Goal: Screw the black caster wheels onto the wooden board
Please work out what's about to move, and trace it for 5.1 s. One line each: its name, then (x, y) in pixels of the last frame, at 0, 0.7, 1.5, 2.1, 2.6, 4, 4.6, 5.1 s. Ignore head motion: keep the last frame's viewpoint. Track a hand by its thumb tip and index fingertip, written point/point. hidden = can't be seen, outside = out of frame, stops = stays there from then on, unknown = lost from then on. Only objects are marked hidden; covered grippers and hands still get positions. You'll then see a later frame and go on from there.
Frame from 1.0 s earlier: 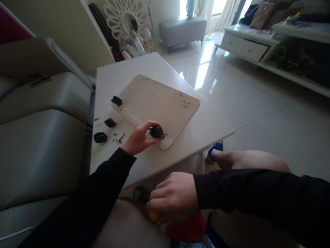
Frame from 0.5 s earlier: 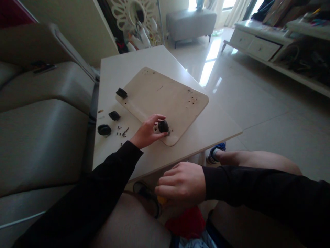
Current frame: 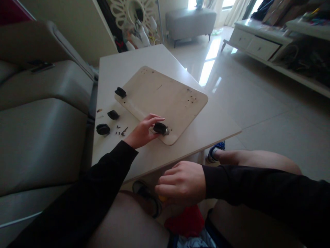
right hand: (160, 207)/(160, 193) (161, 202)/(160, 192) (161, 200)/(162, 192) (162, 200)/(161, 192) (162, 198)/(162, 192) stops

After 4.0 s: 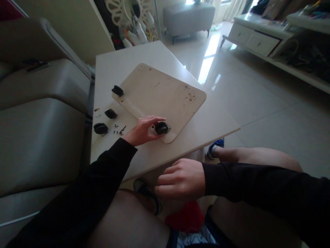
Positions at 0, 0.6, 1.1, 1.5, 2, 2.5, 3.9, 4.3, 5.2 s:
yellow and black screwdriver: hidden hidden hidden hidden hidden hidden (164, 180) (179, 136) (194, 111)
left hand: (162, 135)/(166, 121) (163, 135)/(166, 123) (163, 135)/(165, 124) (163, 136)/(165, 124) (161, 137)/(163, 121) (161, 138)/(163, 122) (129, 125)/(127, 125) (142, 126)/(141, 126) (148, 133)/(146, 132)
right hand: (162, 197)/(161, 191) (162, 196)/(161, 191) (162, 196)/(160, 191) (162, 196)/(161, 191) (162, 196)/(161, 191) (162, 195)/(160, 191) (159, 194)/(155, 181) (177, 127)/(181, 119) (204, 94)/(207, 99)

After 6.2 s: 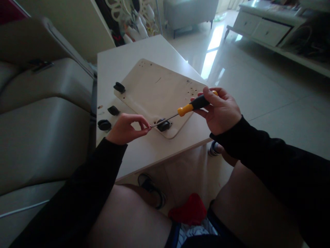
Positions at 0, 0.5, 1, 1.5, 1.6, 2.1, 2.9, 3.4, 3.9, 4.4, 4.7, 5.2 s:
yellow and black screwdriver: (195, 105) (195, 105) (197, 104) (196, 102) (196, 101) (196, 99) (199, 89) (192, 93) (190, 96) (181, 100) (168, 101) (165, 102)
small dark screw: (151, 128) (152, 128) (153, 127) (153, 123) (152, 122) (153, 120) (167, 123) stops
left hand: (151, 130)/(149, 129) (152, 130)/(150, 129) (153, 128)/(152, 129) (152, 125)/(152, 124) (151, 125)/(152, 118) (152, 125)/(150, 110) (160, 132)/(157, 119) (162, 131)/(162, 121) (162, 131)/(162, 118) (162, 131)/(165, 118) stops
right hand: (204, 86)/(209, 92) (203, 86)/(210, 92) (205, 82)/(210, 92) (206, 91)/(205, 87) (205, 87)/(206, 86) (201, 90)/(206, 87) (201, 78)/(211, 65) (190, 88)/(199, 73) (187, 93)/(195, 76) (178, 109)/(178, 79) (166, 108)/(160, 88) (170, 100)/(158, 86)

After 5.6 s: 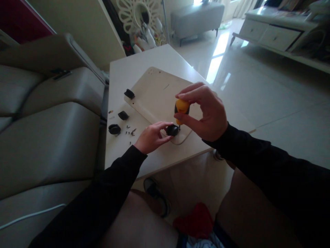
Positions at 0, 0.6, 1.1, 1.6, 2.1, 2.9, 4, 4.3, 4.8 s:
yellow and black screwdriver: (181, 112) (177, 118) (175, 111) (182, 109) (184, 109) (178, 107) (183, 104) (180, 111) (178, 115)
small dark screw: (179, 129) (176, 132) (173, 135) (181, 127) (182, 128) (181, 129) stops
right hand: (177, 116)/(179, 104) (182, 119)/(176, 116) (173, 108)/(175, 102) (177, 109)/(182, 103) (178, 105)/(184, 104) (179, 99)/(177, 98) (185, 92)/(185, 92) (173, 108)/(183, 104) (176, 114)/(181, 112)

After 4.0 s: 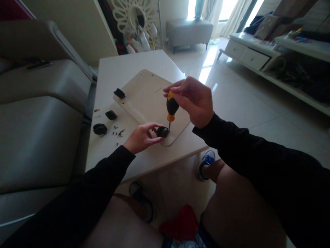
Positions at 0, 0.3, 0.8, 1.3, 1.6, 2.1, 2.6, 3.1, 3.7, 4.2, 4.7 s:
yellow and black screwdriver: (172, 107) (169, 113) (167, 117) (169, 116) (167, 111) (180, 97) (179, 100) (175, 107) (178, 105) (176, 107) (175, 107)
left hand: (164, 139)/(163, 128) (164, 139)/(163, 128) (164, 139)/(162, 128) (164, 139)/(162, 128) (164, 139)/(163, 128) (164, 141)/(163, 127) (148, 134)/(149, 119) (138, 129)/(138, 124) (144, 132)/(144, 126) (143, 133)/(144, 129) (144, 133)/(144, 129)
right hand: (174, 96)/(174, 96) (163, 110)/(172, 107) (165, 115)/(169, 115) (165, 117)/(171, 114) (171, 118)/(163, 103) (175, 106)/(178, 83) (173, 109)/(173, 89) (174, 113)/(168, 96) (177, 113)/(171, 96) (175, 115)/(169, 99) (174, 115)/(168, 99)

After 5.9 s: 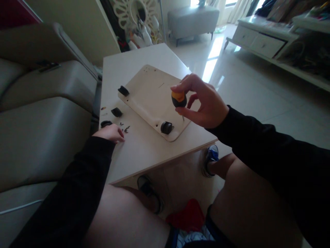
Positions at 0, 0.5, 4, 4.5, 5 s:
yellow and black screwdriver: (179, 100) (178, 101) (176, 120) (176, 118) (172, 104)
small dark screw: (124, 141) hidden hidden hidden (164, 139)
right hand: (180, 110)/(172, 94) (178, 111)/(170, 96) (165, 142)/(176, 108) (164, 131)/(175, 103) (175, 114)/(163, 84)

